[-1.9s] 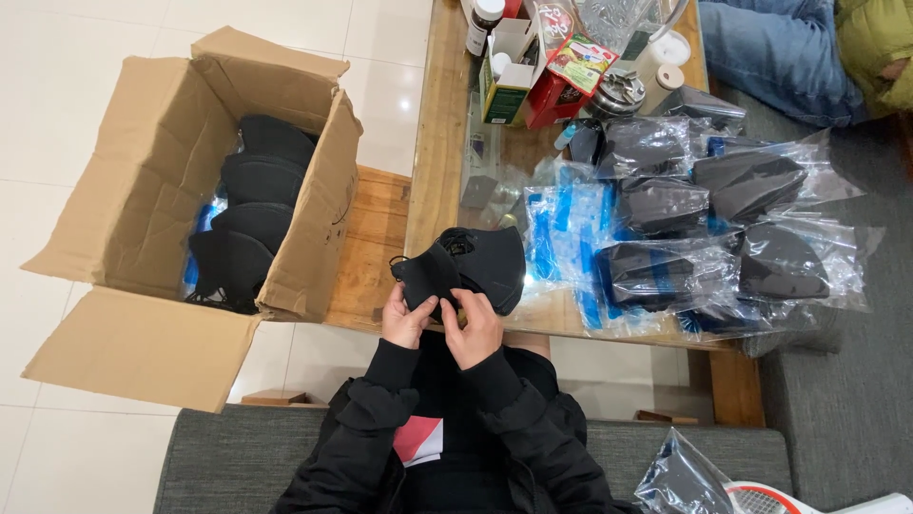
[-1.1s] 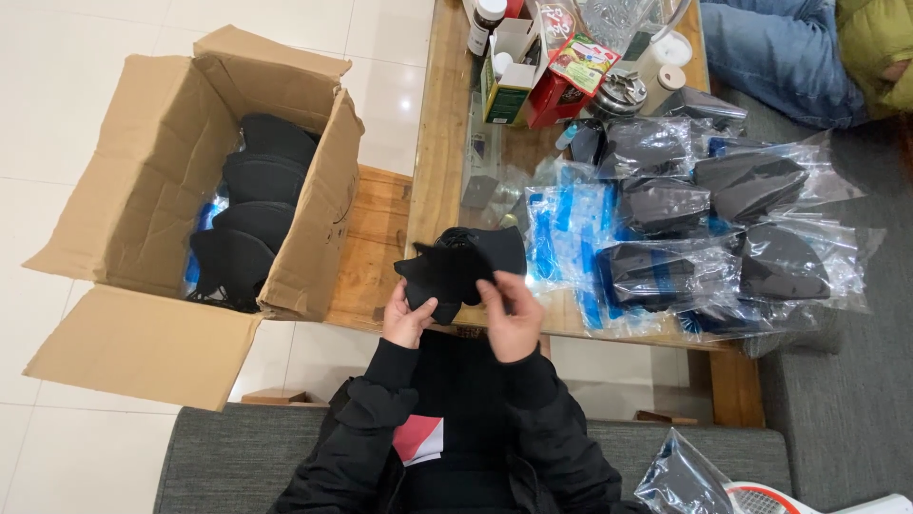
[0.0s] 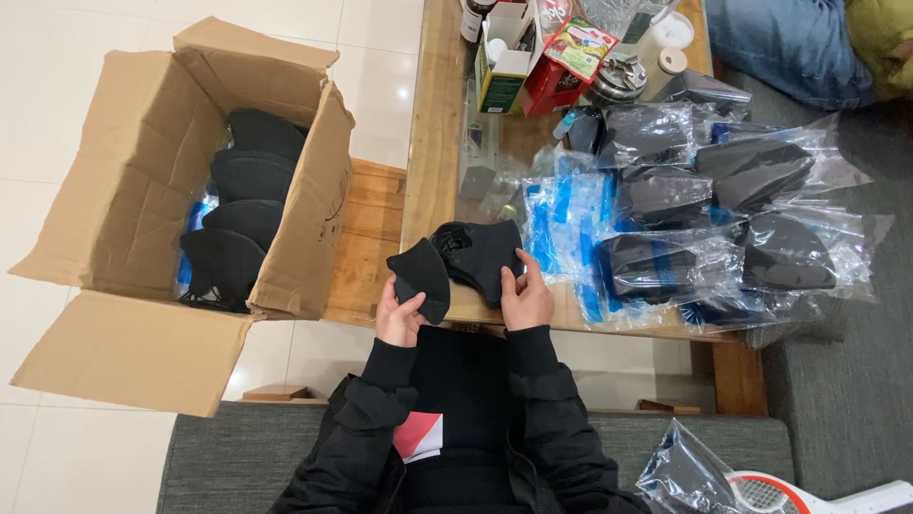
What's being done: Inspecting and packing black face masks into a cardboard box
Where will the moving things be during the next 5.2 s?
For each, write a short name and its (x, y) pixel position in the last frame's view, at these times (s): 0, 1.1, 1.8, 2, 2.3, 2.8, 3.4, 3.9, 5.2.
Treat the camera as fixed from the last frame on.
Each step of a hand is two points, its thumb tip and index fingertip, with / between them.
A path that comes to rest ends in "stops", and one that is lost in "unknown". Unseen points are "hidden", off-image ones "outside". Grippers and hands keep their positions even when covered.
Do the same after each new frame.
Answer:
black face mask: (422, 277) (432, 275) (427, 287) (459, 266) (486, 257) hidden hidden hidden hidden
stack of black face masks: (482, 258) (482, 258) (482, 258) (482, 258) (482, 258) (484, 264) (480, 282) (519, 296) (616, 265)
left hand: (424, 293)/(406, 270) (433, 291)/(415, 273) (435, 298)/(413, 273) (432, 301)/(413, 270) (429, 301)/(413, 274) (462, 267)/(430, 236) (446, 289)/(428, 250) (461, 300)/(484, 252) (510, 325)/(503, 309)
right hand: (507, 271)/(517, 254) (462, 281)/(465, 269) (446, 295)/(446, 286) (477, 271)/(486, 261) (510, 261)/(522, 256) (484, 275)/(526, 252) (467, 291)/(504, 270) (477, 297)/(504, 283) (580, 271)/(607, 254)

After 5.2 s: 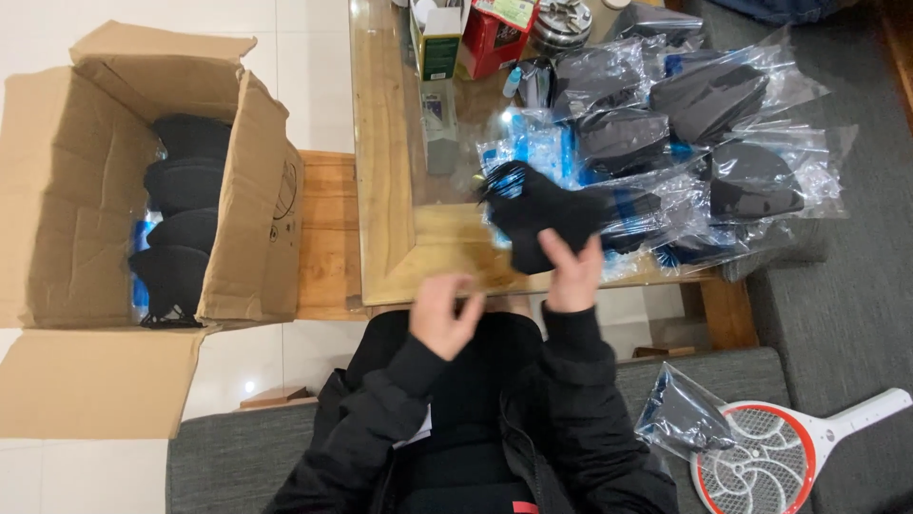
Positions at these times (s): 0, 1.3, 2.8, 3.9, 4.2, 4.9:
stack of black face masks: (544, 217) (580, 265) (561, 271) (635, 264) (652, 258) (655, 240)
pile of clear and blue plastic bags: (528, 154) (528, 154) (526, 184) (522, 187) (522, 187) (527, 192)
left hand: (481, 296)/(471, 281) (520, 202)/(480, 179) (516, 203)/(490, 178) (568, 297)/(572, 276) (566, 282)/(571, 281) (555, 277)/(558, 280)
right hand: (541, 229)/(567, 208) (570, 282)/(605, 226) (564, 282)/(582, 230) (652, 292)/(658, 256) (663, 278)/(686, 249) (657, 263)/(693, 245)

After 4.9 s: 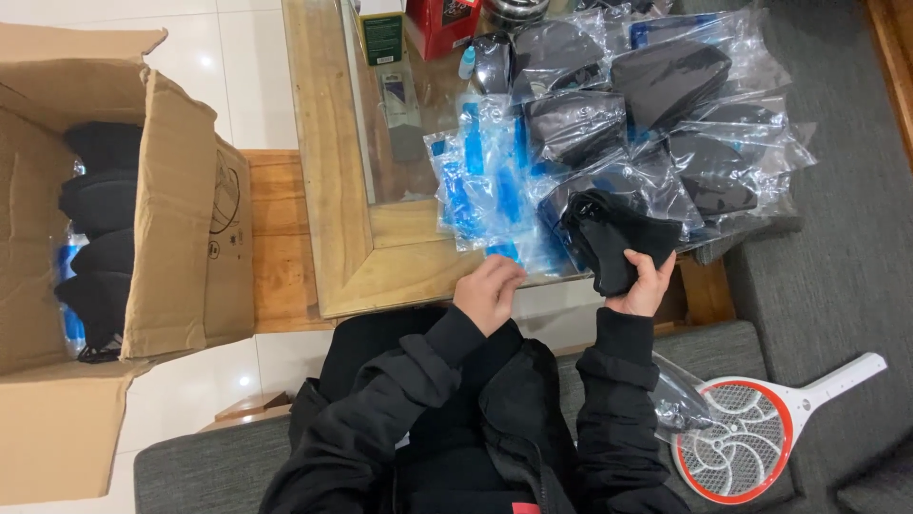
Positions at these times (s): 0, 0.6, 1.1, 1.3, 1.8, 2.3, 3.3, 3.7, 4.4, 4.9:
stack of black face masks: (618, 240) (622, 239) (617, 238) (617, 237) (636, 273) (534, 340) (618, 305) (643, 316) (811, 388) (669, 339)
clear plastic bag with blue stripes: hidden hidden (481, 294) (487, 320) (522, 294) (532, 273) (566, 260) (573, 280) (779, 291) (581, 297)
pile of clear and blue plastic bags: (488, 186) (484, 197) (458, 198) (452, 218) (465, 220) (466, 210) (475, 212) (476, 207) (480, 203) (451, 219)
left hand: (521, 275)/(525, 278) (508, 279)/(508, 270) (476, 332)/(479, 331) (483, 360)/(485, 358) (474, 263)/(480, 261) (525, 275)/(529, 268) (502, 275)/(505, 246) (507, 269)/(511, 243) (509, 266)/(513, 241) (496, 263)/(491, 235)
right hand: (627, 253)/(663, 232) (629, 252)/(667, 233) (626, 251)/(663, 235) (625, 250)/(664, 233) (638, 285)/(688, 260) (535, 344)/(543, 258) (634, 317)/(617, 278) (664, 331)/(634, 313) (791, 384)/(784, 371) (671, 340)/(664, 311)

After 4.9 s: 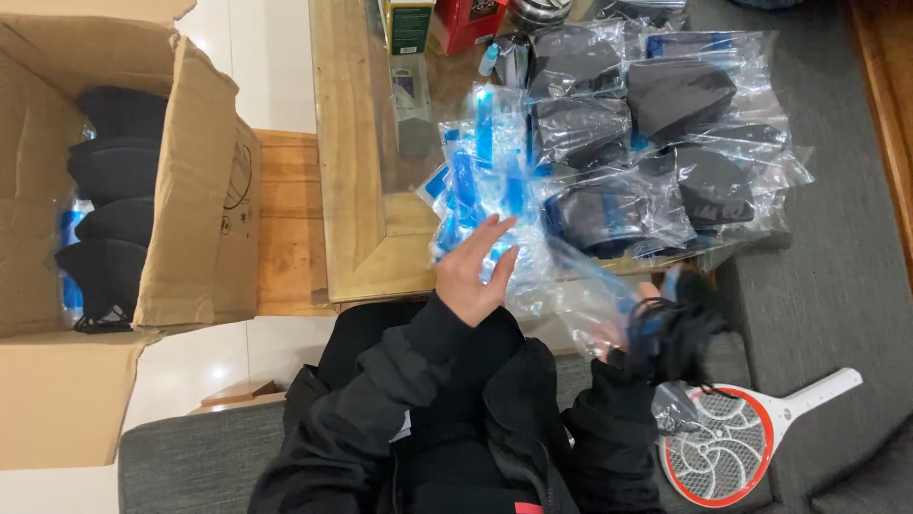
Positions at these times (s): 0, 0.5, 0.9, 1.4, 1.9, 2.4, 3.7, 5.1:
stack of black face masks: (678, 336) (584, 314) (524, 287) (433, 347) (471, 317) (453, 306) (448, 327) (436, 345)
clear plastic bag with blue stripes: (592, 293) (431, 241) (356, 229) (356, 229) (356, 229) (346, 225) (319, 256) (390, 310)
left hand: (517, 252)/(514, 223) (392, 246)/(395, 246) (346, 273)/(277, 246) (416, 346)/(426, 333) (390, 292)/(390, 271) (386, 264)/(383, 257) (347, 265)/(340, 256) (374, 294)/(382, 282)
right hand: (680, 337)/(674, 309) (617, 324)/(584, 257) (536, 305)/(548, 270) (428, 360)/(447, 335) (464, 325)/(476, 294) (445, 310)/(458, 283) (439, 346)/(448, 305) (428, 371)/(408, 331)

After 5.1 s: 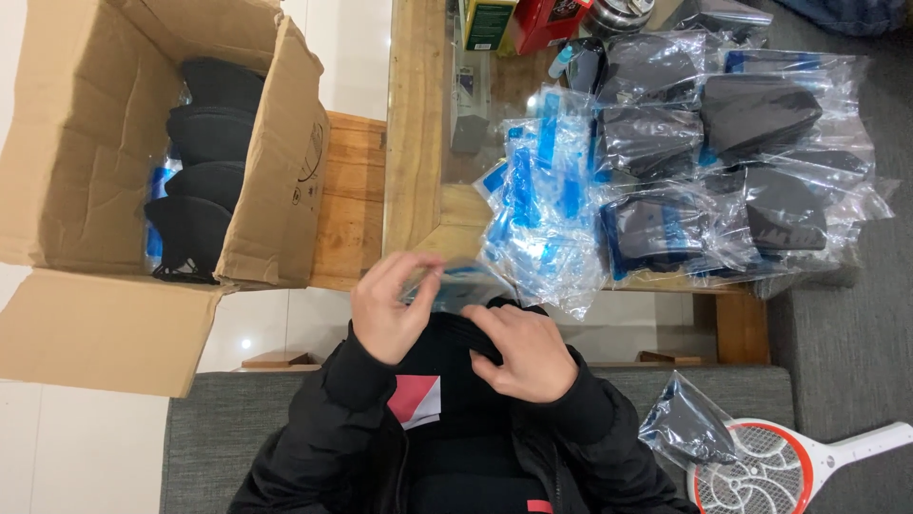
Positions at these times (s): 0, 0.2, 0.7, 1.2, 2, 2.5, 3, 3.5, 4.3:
stack of black face masks: (485, 328) (490, 333) (493, 300) (494, 283) (509, 285) (473, 284) (492, 299) (677, 384) (687, 461)
clear plastic bag with blue stripes: (454, 286) (450, 285) (427, 247) (438, 243) (463, 262) (482, 282) (503, 302) (696, 391) (691, 461)
left hand: (435, 270)/(444, 260) (422, 258)/(437, 251) (453, 269)/(464, 248) (490, 285)/(498, 275) (453, 296)/(452, 241) (483, 306)/(482, 281) (494, 314)/(505, 310) (505, 322)/(508, 303) (511, 280)/(513, 250)
right hand: (475, 353)/(459, 312) (478, 367)/(469, 305) (502, 318)/(492, 284) (508, 303)/(520, 236) (504, 305)/(540, 250) (492, 312)/(538, 250) (498, 316)/(515, 288) (680, 386)/(706, 384) (718, 485)/outside

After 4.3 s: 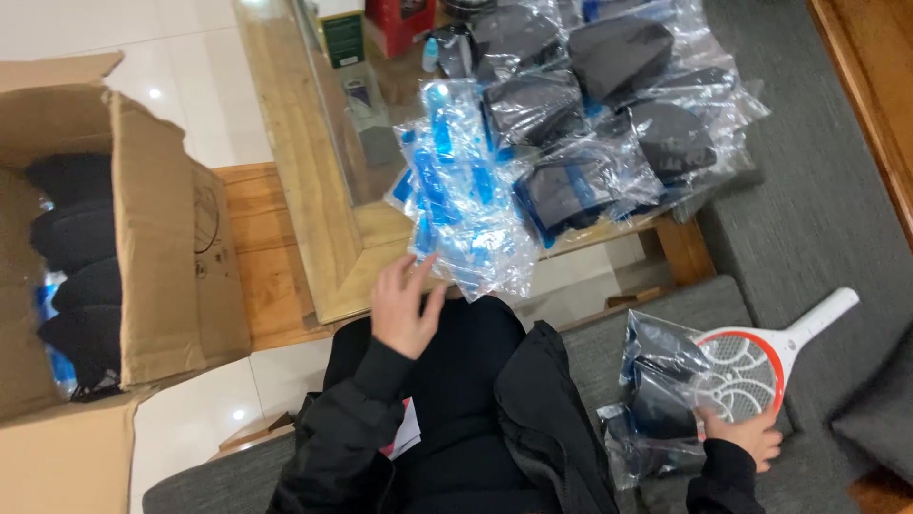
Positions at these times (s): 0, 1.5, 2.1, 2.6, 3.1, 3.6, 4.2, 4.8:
bagged black masks with blue stripes: (578, 188) (727, 315) (720, 351) (712, 396) (712, 396) (712, 396) hidden hidden
bagged black masks: hidden (605, 161) (605, 161) (587, 170) (602, 164) stops
left hand: (441, 285)/(434, 255) (508, 258)/(487, 214) (516, 255)/(490, 210) (510, 260)/(485, 216) (485, 256)/(461, 217) (471, 266)/(441, 223) outside (143, 312)/(78, 259)
right hand: (699, 405)/(773, 411) (726, 321)/(765, 333) (741, 360)/(798, 368) (547, 181)/(562, 154) (598, 168)/(626, 134) (659, 172)/(696, 141) (439, 252)/(430, 240) (393, 266)/(379, 266)

